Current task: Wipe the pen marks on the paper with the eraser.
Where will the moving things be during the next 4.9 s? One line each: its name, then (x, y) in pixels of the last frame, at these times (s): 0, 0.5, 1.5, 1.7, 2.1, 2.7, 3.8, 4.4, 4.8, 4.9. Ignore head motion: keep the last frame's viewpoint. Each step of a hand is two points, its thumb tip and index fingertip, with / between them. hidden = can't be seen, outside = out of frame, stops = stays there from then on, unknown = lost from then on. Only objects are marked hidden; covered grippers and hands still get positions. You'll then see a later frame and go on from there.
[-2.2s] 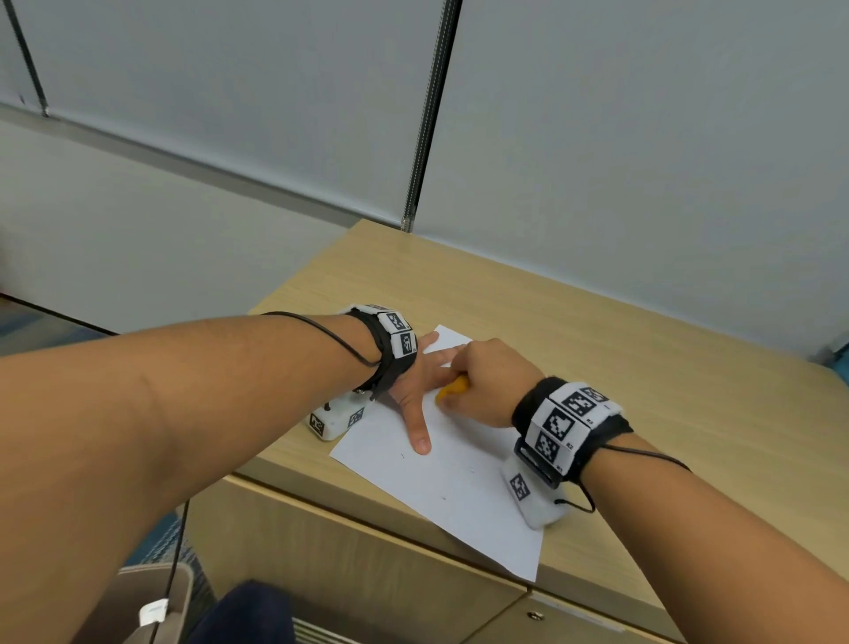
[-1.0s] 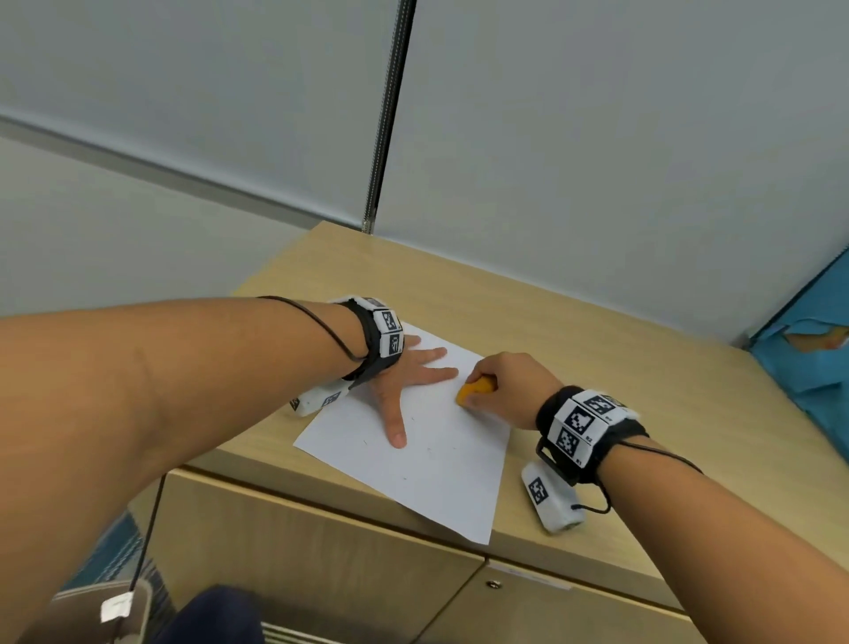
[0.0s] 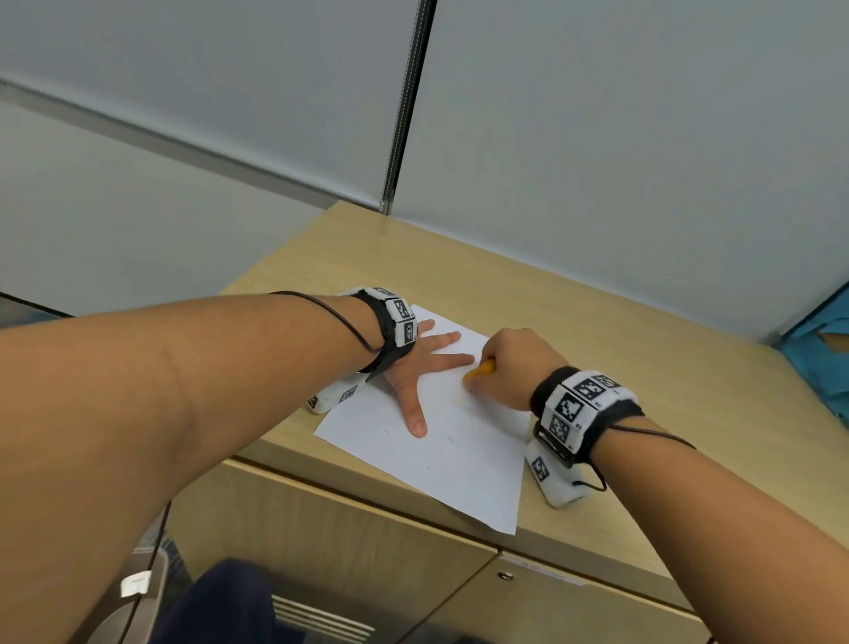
orange eraser: (482, 370) (458, 390) (483, 366) (452, 397) (448, 398) (482, 388) (484, 366) (484, 399) (486, 392) (483, 375)
right hand: (470, 378)/(487, 384) (450, 398)/(469, 403) (472, 372)/(489, 378) (440, 407)/(460, 411) (438, 408)/(458, 413) (472, 399)/(471, 389) (475, 376)/(487, 376) (473, 413)/(476, 404) (476, 406)/(480, 397) (473, 389)/(476, 383)

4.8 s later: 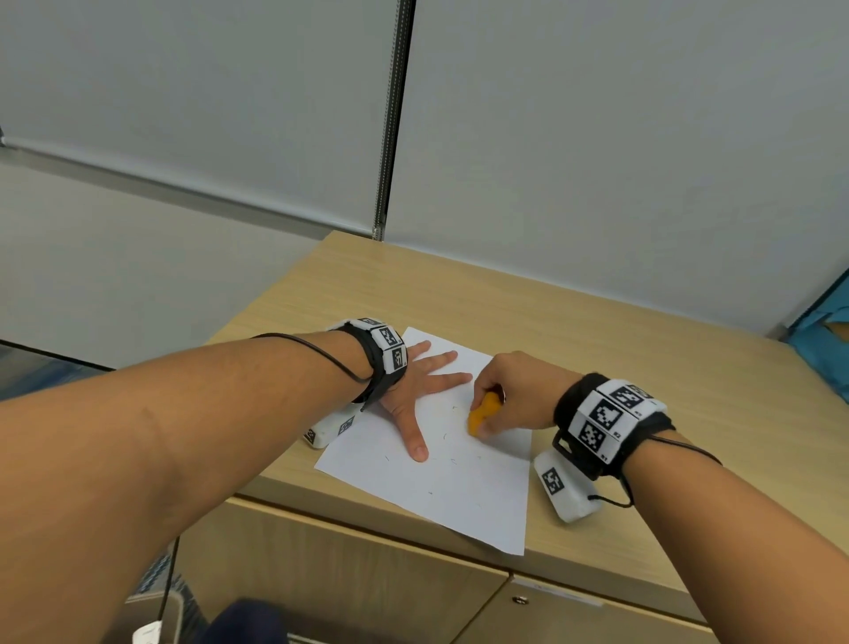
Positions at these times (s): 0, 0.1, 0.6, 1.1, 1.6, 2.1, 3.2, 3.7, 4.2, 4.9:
orange eraser: (484, 410) (480, 393) (488, 401) (475, 430) (503, 394) (488, 411) (513, 386) (509, 396) (507, 413) (507, 398)
left hand: (417, 457)/(466, 371) (416, 457)/(466, 371) (416, 459)/(465, 372) (415, 456)/(464, 370) (418, 458)/(467, 372) (417, 458)/(464, 371) (420, 457)/(467, 372) (419, 457)/(466, 370) (418, 457)/(466, 370) (446, 447)/(487, 369)
right hand: (475, 426)/(479, 416) (471, 409)/(475, 402) (479, 412)/(501, 411) (463, 447)/(482, 444) (492, 408)/(519, 407) (481, 428)/(504, 422) (509, 400)/(515, 398) (504, 411)/(498, 400) (504, 426)/(496, 416) (500, 408)/(503, 402)

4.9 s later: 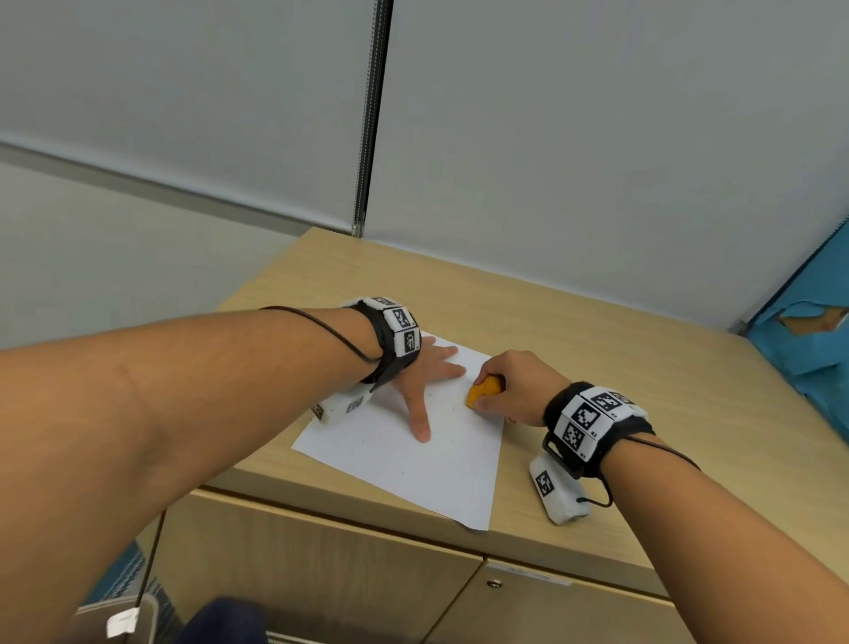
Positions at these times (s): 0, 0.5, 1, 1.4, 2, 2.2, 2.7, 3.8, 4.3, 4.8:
orange eraser: (483, 390) (486, 399) (481, 391) (489, 404) (484, 418) (488, 401) (486, 416) (507, 375) (495, 384) (469, 395)
left hand: (423, 438)/(464, 362) (443, 458)/(484, 374) (442, 459)/(482, 376) (443, 461)/(482, 373) (442, 459)/(479, 373) (444, 459)/(480, 373) (444, 459)/(480, 373) (443, 457)/(482, 371) (443, 458)/(482, 371) (444, 459)/(479, 378)
right hand: (476, 399)/(478, 394) (480, 411)/(479, 404) (477, 401)/(481, 397) (480, 416)/(479, 407) (475, 430)/(485, 426) (479, 412)/(497, 414) (478, 429)/(499, 426) (497, 383)/(516, 385) (486, 394)/(503, 397) (464, 407)/(482, 406)

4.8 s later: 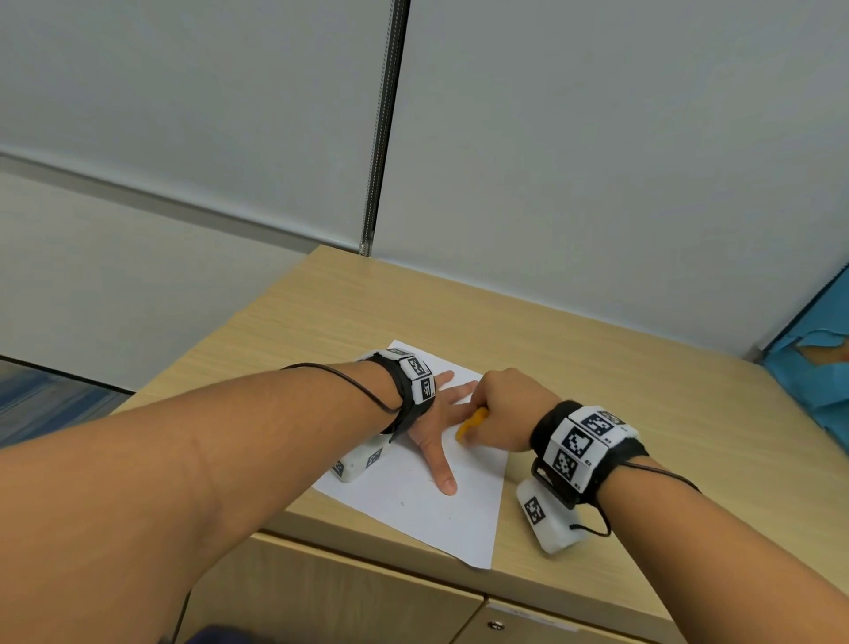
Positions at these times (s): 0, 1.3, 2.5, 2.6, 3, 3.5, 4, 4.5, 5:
orange eraser: (472, 422) (492, 428) (502, 442) (504, 438) (506, 429) (485, 423) (476, 445) (445, 442) (439, 451)
white sheet of paper: (422, 447) (415, 441) (409, 432) (407, 431) (398, 423) stops
left hand: (444, 489)/(483, 403) (416, 486)/(479, 400) (431, 473)/(472, 420) (425, 472)/(467, 431) (414, 451)/(452, 401) (372, 476)/(444, 400) (407, 468)/(455, 428) (393, 482)/(442, 399) (394, 484)/(444, 400)
right hand: (466, 435)/(485, 434) (485, 424)/(515, 437) (490, 450)/(488, 440) (491, 448)/(490, 437) (496, 439)/(493, 429) (470, 434)/(471, 419) (471, 461)/(456, 435) (434, 457)/(430, 433) (432, 471)/(434, 455)

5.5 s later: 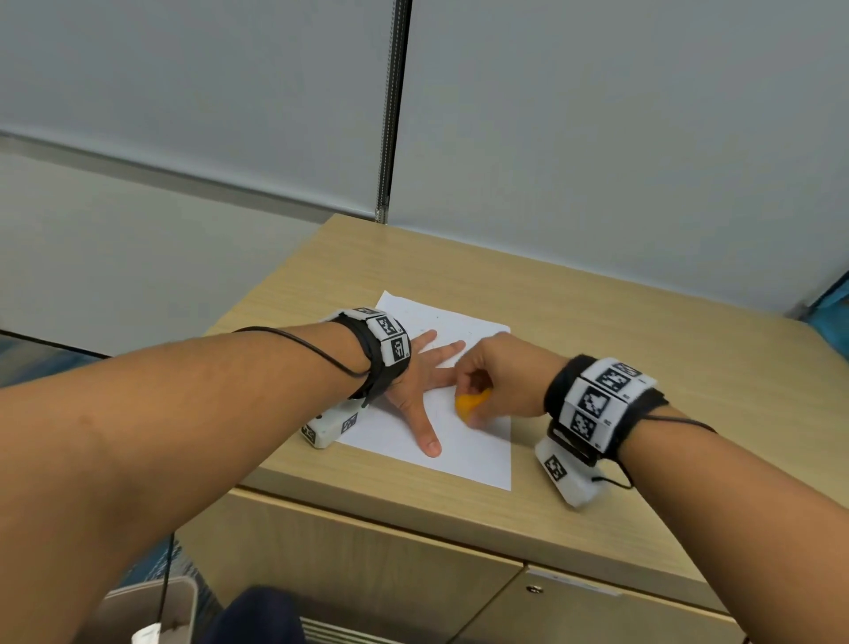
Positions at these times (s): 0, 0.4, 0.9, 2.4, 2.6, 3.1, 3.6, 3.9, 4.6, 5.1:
orange eraser: (471, 401) (475, 425) (466, 405) (463, 403) (448, 424) (448, 407) (444, 385) (443, 428) (438, 378) (433, 389)
left hand: (429, 454)/(472, 371) (429, 455)/(474, 369) (428, 456)/(472, 372) (419, 460)/(468, 376) (423, 458)/(463, 393) (421, 452)/(461, 379) (404, 438)/(455, 368) (405, 438)/(459, 358) (407, 436)/(451, 366) (406, 437)/(449, 369)
right hand: (468, 423)/(471, 408) (472, 447)/(473, 427) (459, 423)/(464, 408) (454, 420)/(459, 405) (445, 446)/(445, 427) (439, 422)/(444, 410) (437, 397)/(441, 391) (436, 448)/(437, 432) (431, 392)/(436, 383) (428, 395)/(437, 392)

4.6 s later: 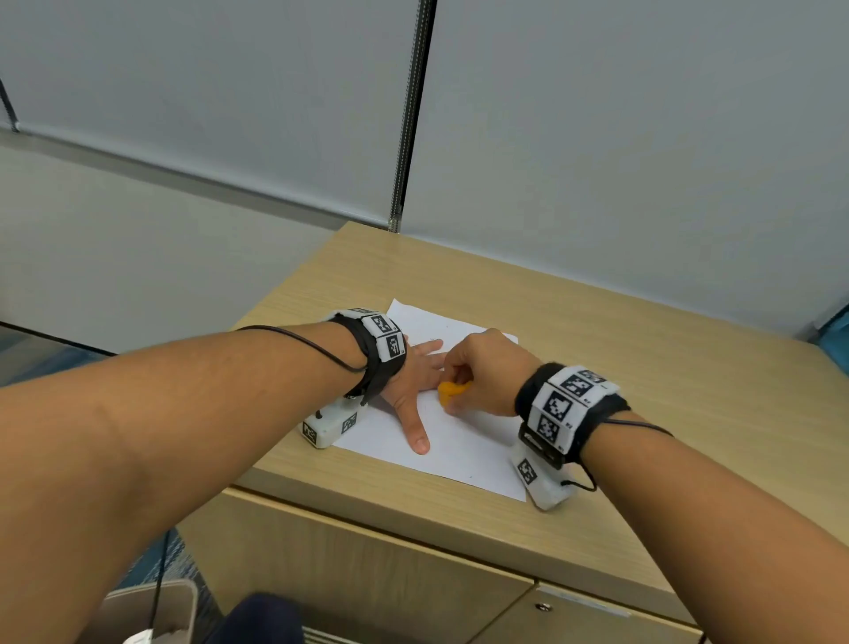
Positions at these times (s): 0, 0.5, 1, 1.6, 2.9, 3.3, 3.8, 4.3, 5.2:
orange eraser: (452, 390) (448, 401) (436, 426) (453, 395) (454, 405) (454, 430) (451, 418) (451, 411) (450, 407)
left hand: (420, 447)/(464, 378) (420, 448)/(462, 381) (414, 454)/(461, 380) (416, 453)/(463, 378) (412, 464)/(465, 389) (413, 463)/(465, 398) (416, 459)/(464, 394) stops
right hand: (445, 404)/(450, 395) (443, 407)/(451, 405) (430, 444)/(437, 433) (449, 398)/(460, 399) (450, 417)/(459, 409) (452, 446)/(455, 431) (450, 433)/(452, 418) (449, 427)/(453, 413) (446, 414)/(456, 411)

